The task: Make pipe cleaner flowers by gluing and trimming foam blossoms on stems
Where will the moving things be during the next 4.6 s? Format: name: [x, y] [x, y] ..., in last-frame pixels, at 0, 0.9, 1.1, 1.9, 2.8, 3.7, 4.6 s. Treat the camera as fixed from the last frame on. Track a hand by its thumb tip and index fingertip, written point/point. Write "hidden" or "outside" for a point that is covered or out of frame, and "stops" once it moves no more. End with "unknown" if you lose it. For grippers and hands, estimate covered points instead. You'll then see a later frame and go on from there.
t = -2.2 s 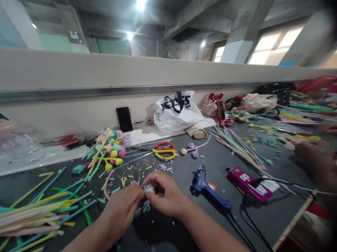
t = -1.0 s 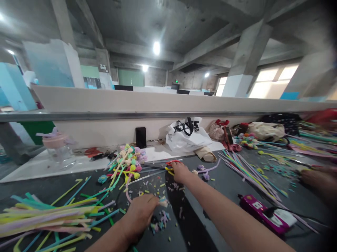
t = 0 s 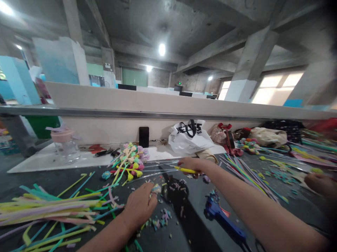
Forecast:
scissors with red and yellow handles: [179, 169] [177, 193] [178, 192] [183, 194] [195, 201] [179, 202] [184, 208]
pastel flower with pink pipe cleaner stem: [156, 189] [169, 208] [170, 207] [171, 203] [164, 169] [168, 178] [173, 184]
left hand: [153, 194]/[155, 189] [162, 218]/[165, 222] [163, 210]/[168, 216] [166, 204]/[166, 206] [166, 172]/[160, 180] [173, 184]/[172, 189] [178, 189]/[175, 198]
right hand: [181, 172]/[178, 168] [172, 207]/[173, 188] [173, 204]/[173, 191] [181, 199]/[178, 197] [191, 204]/[184, 191] [177, 210]/[179, 191] [182, 213]/[180, 197]

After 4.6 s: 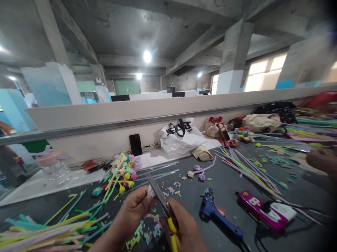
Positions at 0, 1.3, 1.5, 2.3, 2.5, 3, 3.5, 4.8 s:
scissors with red and yellow handles: [168, 213] [169, 213] [168, 213] [168, 214] [168, 214] [175, 211] [173, 210] [167, 211]
left hand: [155, 195]/[156, 205] [154, 194]/[153, 196] [154, 196]/[154, 201] [156, 200]/[157, 205] [155, 201]/[156, 208] [157, 194]/[156, 193] [154, 196]/[152, 195] [159, 198]/[157, 209]

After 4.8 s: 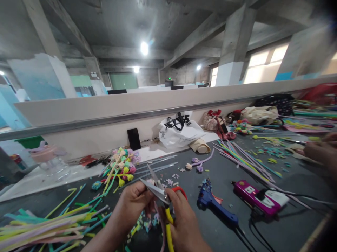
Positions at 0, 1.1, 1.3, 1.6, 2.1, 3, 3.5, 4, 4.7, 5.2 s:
left hand: [158, 189]/[156, 199] [155, 195]/[155, 204] [155, 196]/[154, 204] [157, 192]/[154, 200] [152, 195]/[149, 206] [157, 195]/[152, 202] [152, 187]/[149, 193] [150, 189]/[148, 194] [150, 194]/[150, 196] [152, 189]/[150, 196]

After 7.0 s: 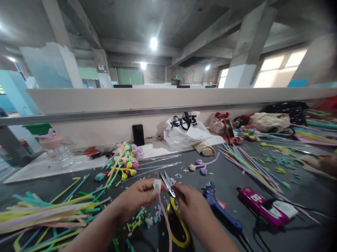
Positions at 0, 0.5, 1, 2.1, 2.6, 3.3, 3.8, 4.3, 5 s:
scissors with red and yellow handles: [173, 196] [167, 184] stops
pastel flower with pink pipe cleaner stem: [157, 185] [154, 179] [156, 180] [158, 184] stops
left hand: [160, 189]/[166, 192] [157, 186]/[163, 181] [159, 184]/[160, 187] [159, 188]/[161, 191] [161, 186]/[159, 185] [159, 181]/[159, 188] [159, 183]/[159, 186] [155, 184]/[159, 184] [155, 185]/[156, 187]
right hand: [173, 193]/[170, 197] [157, 179]/[156, 192] [159, 181]/[162, 195] [159, 188]/[158, 193] [159, 186]/[156, 195] [159, 186]/[156, 195] [157, 188]/[158, 200] [159, 189]/[158, 199] [159, 190]/[160, 201]

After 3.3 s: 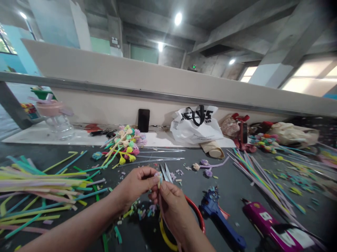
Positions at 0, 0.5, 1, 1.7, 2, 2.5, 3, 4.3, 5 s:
left hand: [163, 177]/[161, 185] [162, 180]/[161, 182] [157, 179]/[162, 180] [157, 180]/[158, 183] [157, 179]/[157, 181] [156, 179]/[156, 185] [157, 183]/[157, 191] [155, 180]/[159, 182] [154, 183]/[159, 187]
right hand: [162, 183]/[156, 192] [159, 184]/[157, 197] [160, 185]/[157, 195] [160, 185]/[158, 197] [161, 186]/[161, 200] [161, 188]/[158, 197] [162, 188]/[161, 202] [160, 186]/[157, 198] [161, 187]/[158, 198]

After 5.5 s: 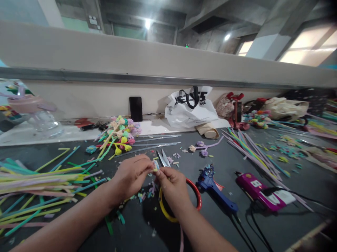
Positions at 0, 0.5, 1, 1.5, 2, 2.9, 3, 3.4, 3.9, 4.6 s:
left hand: [151, 168]/[153, 174] [151, 163]/[153, 166] [152, 167]/[151, 172] [153, 169]/[154, 175] [157, 169]/[159, 156] [151, 165]/[159, 160] [152, 167]/[159, 163] [153, 164]/[155, 170] [152, 162]/[156, 167] [153, 168]/[159, 165]
right hand: [157, 171]/[155, 182] [160, 171]/[158, 181] [160, 172]/[158, 180] [160, 173]/[158, 182] [157, 169]/[155, 175] [159, 168]/[157, 179] [159, 168]/[157, 179] [158, 170]/[157, 183] stops

